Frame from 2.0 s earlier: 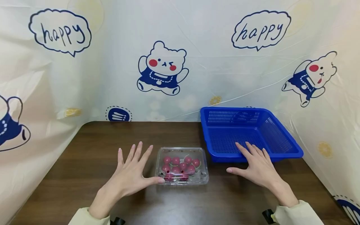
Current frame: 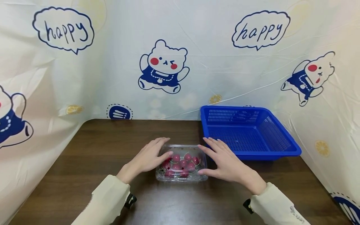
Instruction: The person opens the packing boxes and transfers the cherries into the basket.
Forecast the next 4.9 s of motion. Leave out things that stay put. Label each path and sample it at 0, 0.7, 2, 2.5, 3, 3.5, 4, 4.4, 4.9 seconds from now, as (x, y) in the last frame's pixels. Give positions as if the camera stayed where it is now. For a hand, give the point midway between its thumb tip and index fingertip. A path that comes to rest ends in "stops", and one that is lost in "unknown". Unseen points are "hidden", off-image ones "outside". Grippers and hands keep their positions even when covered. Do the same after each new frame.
clear plastic clamshell box: (182, 164) (181, 164) (180, 165) (179, 165) (178, 164) (178, 163) (176, 161) stops
left hand: (166, 146) (172, 148) (168, 151) (167, 158) (165, 167) (166, 168) (167, 167) (168, 166) (170, 166)
right hand: (193, 159) (171, 177) (172, 173) (174, 173) (175, 172) (176, 168) (178, 164) (179, 162) (182, 159)

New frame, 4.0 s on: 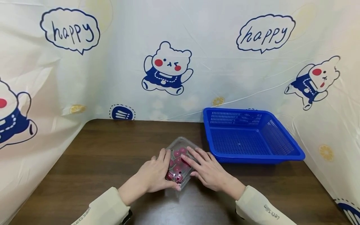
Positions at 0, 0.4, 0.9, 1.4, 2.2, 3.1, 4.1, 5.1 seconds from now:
left hand: (170, 168) (170, 168) (173, 167) (172, 167) (172, 168) (178, 164) (185, 167) (185, 166)
right hand: (181, 166) (181, 164) (184, 161) (189, 159) (188, 166) (189, 170) (188, 174) (189, 176)

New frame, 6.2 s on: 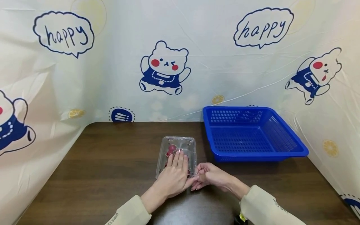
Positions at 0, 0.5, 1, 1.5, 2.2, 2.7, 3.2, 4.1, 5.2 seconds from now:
left hand: (186, 167) (186, 167) (185, 165) (185, 162) (181, 156) (178, 152) (171, 152) (165, 147) (154, 146)

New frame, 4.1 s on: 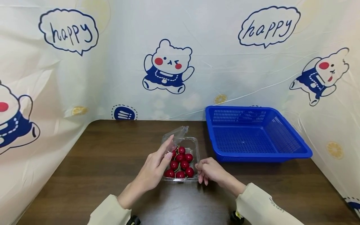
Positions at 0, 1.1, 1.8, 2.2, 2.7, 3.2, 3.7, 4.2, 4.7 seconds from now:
left hand: (167, 146) (156, 145) (147, 143) (140, 152) (135, 154) (133, 157) (136, 158) (137, 161) (140, 161)

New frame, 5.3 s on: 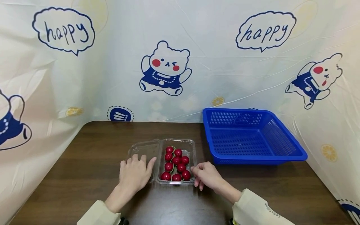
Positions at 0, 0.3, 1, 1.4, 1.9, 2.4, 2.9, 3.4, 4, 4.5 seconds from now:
left hand: (144, 160) (152, 158) (155, 159) stops
right hand: (187, 175) (187, 175) (188, 175) (188, 175) (188, 175) (190, 173) (181, 163) (172, 157) (168, 163) (168, 163)

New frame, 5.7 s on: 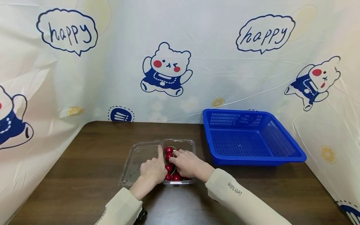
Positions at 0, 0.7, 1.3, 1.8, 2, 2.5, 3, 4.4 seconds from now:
small bunch of red cherries: (174, 159) (177, 155) (185, 136) (196, 126) (202, 124) (221, 123) (230, 124) (245, 140)
right hand: (169, 165) (171, 156) (176, 139) (186, 129) (193, 126) (211, 125) (221, 126) (237, 143)

